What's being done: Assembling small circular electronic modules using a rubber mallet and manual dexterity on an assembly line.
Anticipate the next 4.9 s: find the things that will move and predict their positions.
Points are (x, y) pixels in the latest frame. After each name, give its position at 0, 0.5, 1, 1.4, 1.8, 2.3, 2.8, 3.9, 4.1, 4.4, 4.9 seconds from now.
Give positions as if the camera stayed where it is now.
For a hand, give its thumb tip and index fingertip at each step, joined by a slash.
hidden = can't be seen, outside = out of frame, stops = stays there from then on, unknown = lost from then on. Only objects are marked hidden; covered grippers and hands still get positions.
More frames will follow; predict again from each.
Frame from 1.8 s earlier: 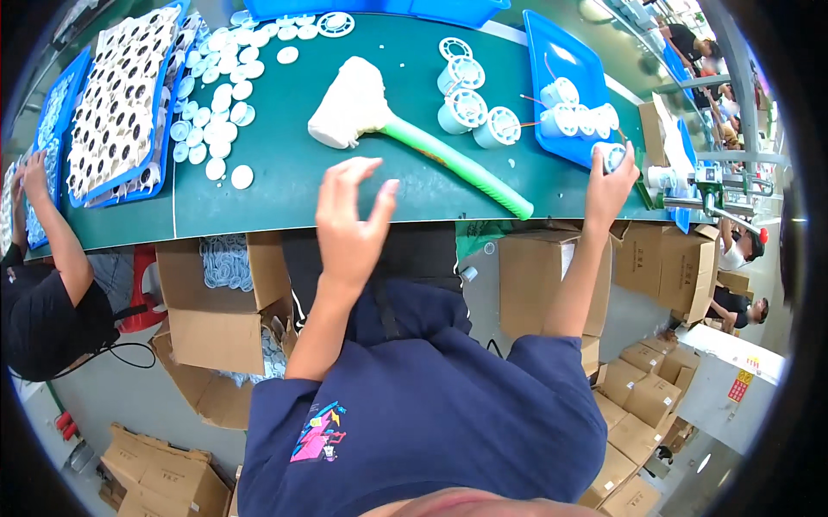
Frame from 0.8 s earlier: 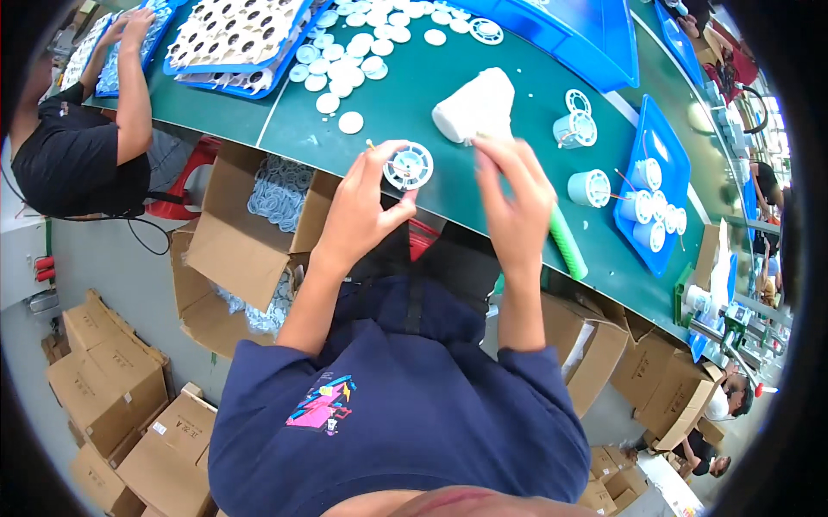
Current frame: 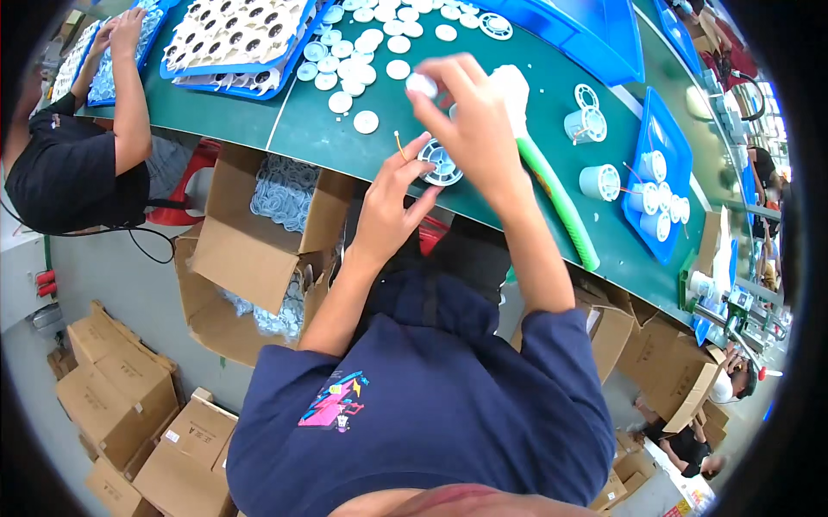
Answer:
light blue cylindrical module with wire: (440, 163) (440, 156) (449, 154) (449, 158) (449, 161) (446, 162) (450, 167) (453, 172) stops
small white disc: (420, 87) (448, 150) (444, 151) (448, 151) (450, 153) (448, 153) (453, 158) (453, 170) stops
light blue slotted plastic ring: (495, 26) (495, 26) (495, 26) (498, 29) (506, 22) (515, 107) (484, 139) (453, 170) stops
left hand: (437, 188)/(426, 164) (436, 185)/(418, 166) (458, 179)/(421, 148) (464, 178)/(426, 143) (457, 185)/(427, 142) (461, 181)/(427, 140) (456, 190)/(437, 141) (450, 199)/(438, 132) (447, 202)/(440, 133) (455, 208)/(442, 134) (459, 197)/(443, 143)
right hand: (413, 97)/(421, 77) (441, 163)/(453, 143) (456, 150)/(465, 134) (493, 44)/(499, 30) (520, 25)/(511, 25) (507, 126)/(512, 109) (485, 170)/(500, 115) (465, 199)/(460, 144) (466, 201)/(458, 147) (474, 197)/(472, 141) (532, 146)/(545, 130)

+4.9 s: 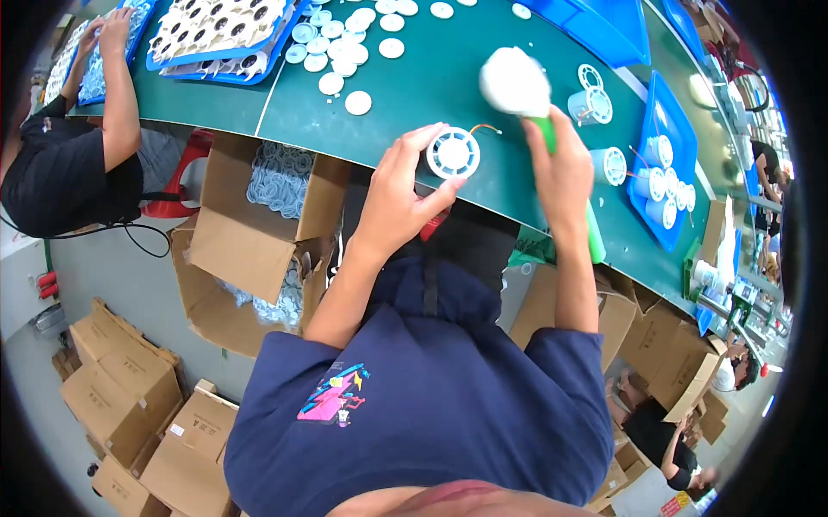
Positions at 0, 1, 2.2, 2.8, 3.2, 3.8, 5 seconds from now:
mallet with white wrapped head and green handle: (543, 127) (521, 234) (528, 116) stops
light blue cylindrical module with wire: (452, 154) (456, 151) (456, 154) (650, 214) (655, 203) (660, 208) (660, 208)
light blue cylindrical module with wire: (608, 165) (608, 165) (608, 165) (603, 164) (560, 184) (419, 140) (443, 140)
light blue slotted plastic ring: (453, 153) (461, 150) (459, 151) (655, 218) (661, 204) (666, 210) (666, 210)
left hand: (456, 181)/(438, 125) (455, 177)/(426, 118) (463, 182)/(442, 132) (594, 198)/(608, 144) (562, 210)/(570, 157) (447, 161)/(399, 98) (437, 176)/(437, 119)
right hand: (532, 127)/(545, 111) (525, 251)/(531, 204) (510, 128)/(533, 98) (647, 212)/(668, 212) (648, 201)/(671, 210) (387, 64)/(372, 44) (469, 156)/(464, 134)

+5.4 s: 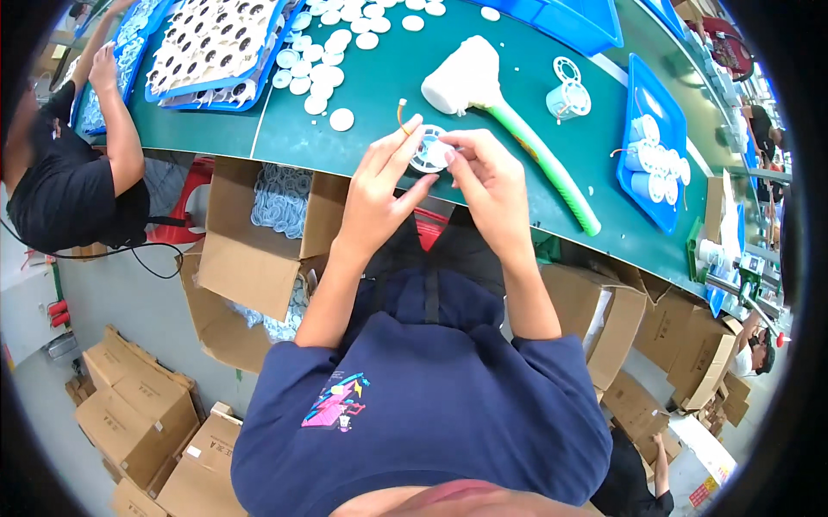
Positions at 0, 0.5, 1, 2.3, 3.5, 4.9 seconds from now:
small white disc: (440, 154) (434, 149) (424, 141) (425, 144) (430, 141) (438, 140)
light blue slotted plastic ring: (567, 70) (567, 70) (567, 70) (573, 76) (430, 143) (441, 140)
left hand: (426, 178)/(423, 128) (424, 178)/(402, 137) (419, 178)/(395, 139) (444, 166)/(406, 127) (446, 163)/(411, 130) (459, 163)/(419, 121)
right hand: (451, 156)/(443, 139) (444, 155)/(439, 137) (430, 149)/(429, 131) (576, 92)/(576, 81) (422, 168)/(417, 121) (480, 123)/(490, 87)

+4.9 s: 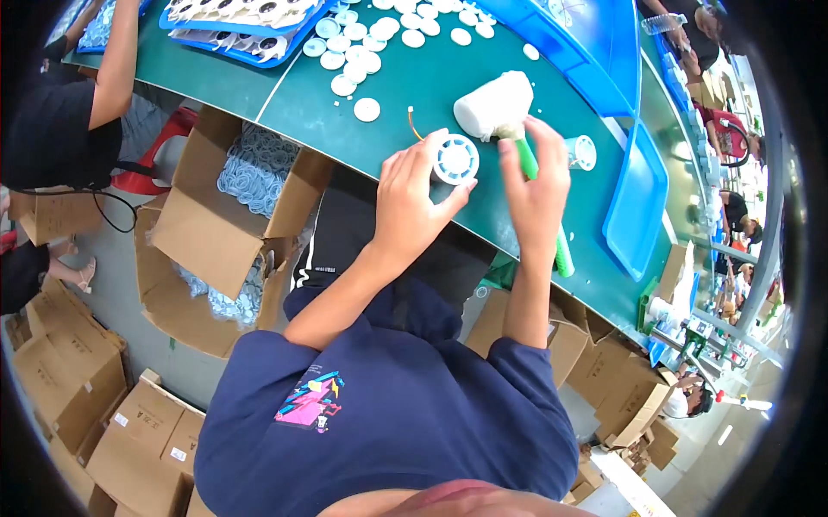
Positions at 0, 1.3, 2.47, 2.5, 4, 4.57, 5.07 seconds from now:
mallet with white wrapped head and green handle: (520, 146) (519, 232) (530, 155) (530, 155) (532, 168) (552, 193) (552, 193)
light blue cylindrical module with wire: (453, 160) (433, 158) (499, 220) (507, 223) (625, 229) stops
light blue cylindrical module with wire: (580, 153) (580, 153) (580, 153) (580, 153) (446, 143) stops
small white disc: (455, 158) hidden (498, 218) (506, 220) hidden hidden hidden
light blue slotted plastic ring: (455, 158) hidden (503, 219) (512, 222) (629, 229) stops
left hand: (467, 185)/(443, 134) (443, 179)/(423, 115) (481, 236)/(482, 187) (488, 244)/(495, 193) (435, 168)/(467, 134) (301, 204)/(299, 199) (303, 222)/(276, 199)
right hand: (497, 153)/(519, 123) (494, 232)/(505, 173) (473, 232)/(497, 181) (486, 232)/(509, 185) (546, 211)/(560, 195) (406, 222)/(404, 189) (364, 174)/(348, 123)

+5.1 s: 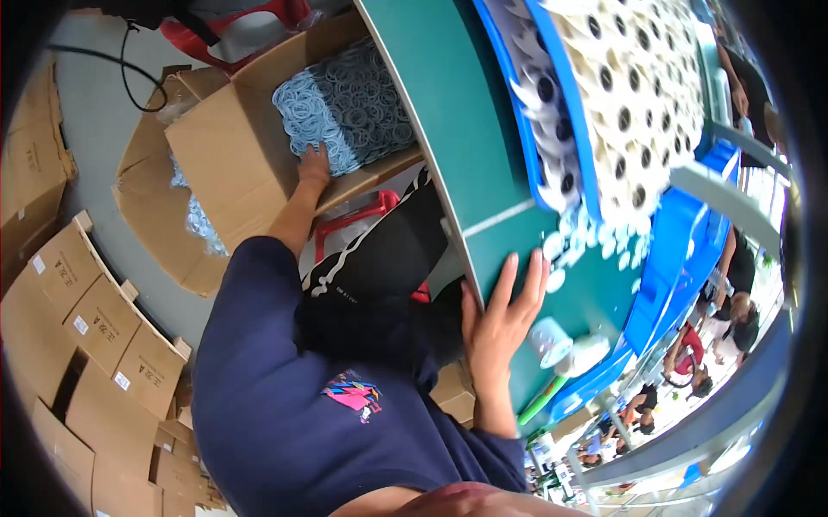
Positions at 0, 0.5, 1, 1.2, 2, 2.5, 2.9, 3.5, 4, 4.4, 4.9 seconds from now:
bunch of light blue plastic rings: hidden hidden hidden hidden (336, 153) (321, 126) (292, 119) (504, 273) (606, 368) (602, 335) (607, 368)
left hand: (332, 183)/(320, 142) (354, 165)/(326, 137) (356, 171)/(348, 146) (355, 170)/(346, 147) (347, 157)/(328, 139) (325, 119)/(310, 111) (288, 105)/(282, 93) (510, 237)/(507, 151) (613, 374)/(619, 355) (614, 344)/(626, 305) (502, 346)/(518, 315)
right hand: (472, 287)/(508, 254) (472, 304)/(529, 269) unknown

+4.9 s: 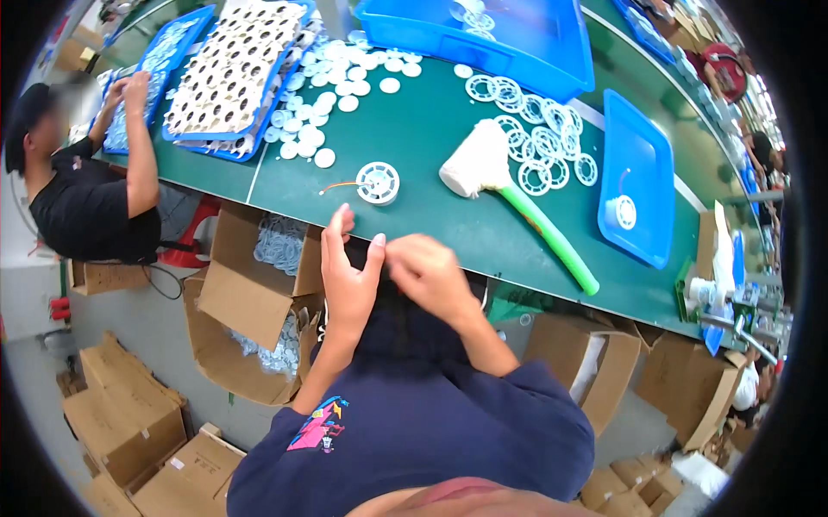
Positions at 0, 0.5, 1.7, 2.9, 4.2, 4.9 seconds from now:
mallet with white wrapped head and green handle: (512, 194) (512, 194) (512, 194) (512, 194) (513, 197) (491, 201)
light blue cylindrical module with wire: (378, 184) (387, 191) (389, 193) (390, 198) stops
small white disc: (389, 85) (391, 86) (391, 189) (391, 197) stops
light blue slotted plastic ring: (481, 88) (481, 88) (488, 86) (391, 195) (394, 199) (398, 197)
left hand: (379, 235)/(345, 204) (412, 201)/(378, 159) (408, 211)/(377, 175) (409, 219)/(380, 187) (415, 223)/(372, 178) (416, 222)/(382, 180)
right hand: (395, 260)/(389, 250) (399, 98)/(395, 79) (491, 99)/(485, 82) (393, 214)/(391, 173) (500, 202)/(517, 178) (479, 211)/(488, 207)

